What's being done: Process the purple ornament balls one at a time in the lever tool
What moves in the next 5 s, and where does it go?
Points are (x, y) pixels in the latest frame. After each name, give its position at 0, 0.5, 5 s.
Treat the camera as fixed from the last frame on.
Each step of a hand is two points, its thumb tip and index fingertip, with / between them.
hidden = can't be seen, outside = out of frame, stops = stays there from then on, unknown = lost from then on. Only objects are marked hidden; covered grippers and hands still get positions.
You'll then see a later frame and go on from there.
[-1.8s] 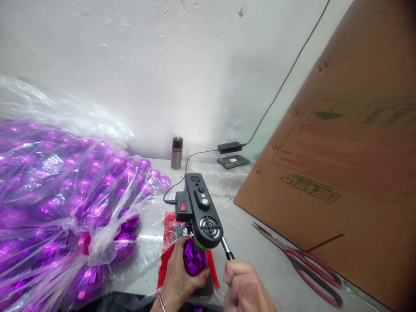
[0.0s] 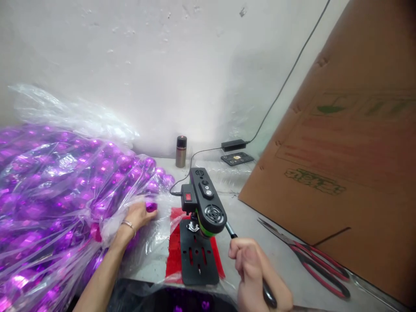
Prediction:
drill press lever handle: (246, 257) (249, 250) (237, 248)
purple ornament ball: (150, 208) (172, 243) hidden
purple ornament ball: (134, 237) (134, 237) (144, 235)
left hand: (155, 208)/(150, 209) (164, 238)/(160, 228) (145, 235)/(148, 229)
right hand: (242, 243)/(234, 269) (246, 233)/(235, 262) (242, 247)/(235, 278)

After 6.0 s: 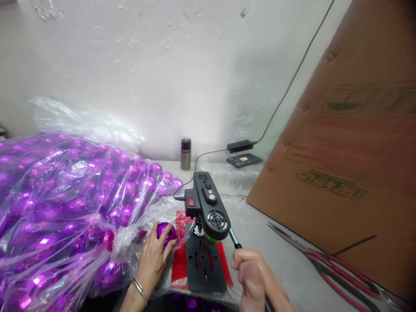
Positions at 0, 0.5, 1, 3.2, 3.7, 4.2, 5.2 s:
purple ornament ball: (166, 235) (163, 228) (194, 250) (207, 263) (207, 261) (207, 260) hidden
left hand: (167, 238)/(170, 226) (159, 227)/(160, 222) (196, 255)/(182, 236) (211, 270)/(201, 242) (209, 268)/(200, 241) (209, 266)/(200, 240) (170, 232)/(174, 229)
right hand: (246, 257)/(240, 288) (247, 246)/(238, 274) (246, 241)/(242, 276) unknown

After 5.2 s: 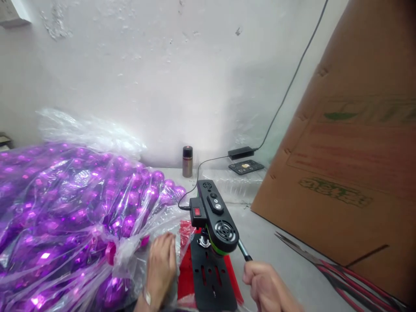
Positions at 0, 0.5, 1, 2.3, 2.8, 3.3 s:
purple ornament ball: hidden hidden (176, 260) (193, 262) (202, 267) (210, 269)
left hand: (174, 244)/(177, 240) (175, 199)/(168, 193) (162, 245)/(175, 246) (191, 259)/(185, 244) (206, 273)/(192, 245) (216, 279)/(204, 247)

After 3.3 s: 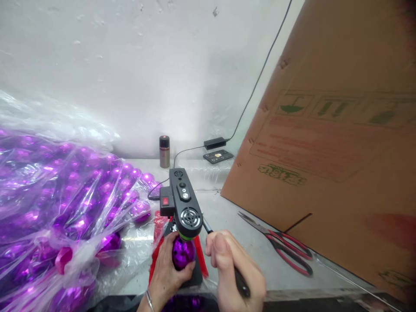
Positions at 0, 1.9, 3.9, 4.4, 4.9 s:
drill press lever handle: (220, 249) (213, 252) (217, 258) (220, 253) (221, 253)
purple ornament ball: (140, 211) (140, 211) (144, 212) (162, 254) (179, 252)
left hand: (188, 260)/(178, 233) (188, 265)/(176, 235) (148, 205)/(145, 200) (167, 254)/(154, 238) (186, 262)/(172, 237)
right hand: (218, 236)/(209, 268) (221, 260)/(207, 290) (215, 255)/(210, 282) (213, 239)/(208, 267) (213, 241)/(207, 266)

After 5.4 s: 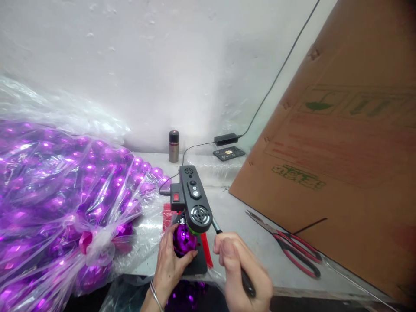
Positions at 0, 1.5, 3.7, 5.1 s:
left hand: (191, 248)/(178, 224) (195, 251)/(184, 227) (199, 252)/(187, 228) (134, 205)/(137, 198)
right hand: (224, 242)/(215, 262) (225, 243)/(214, 266) (229, 255)/(216, 281) unknown

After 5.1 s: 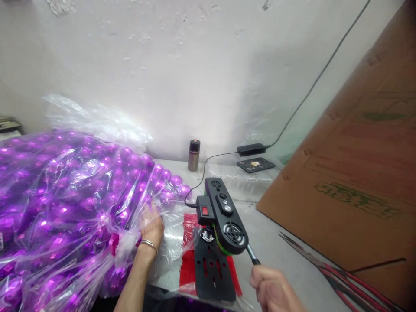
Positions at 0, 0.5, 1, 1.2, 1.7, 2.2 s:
purple ornament ball: hidden (173, 219) (181, 243) (187, 257) (207, 260) (207, 258)
left hand: (155, 212)/(157, 204) (174, 217)/(171, 208) unknown

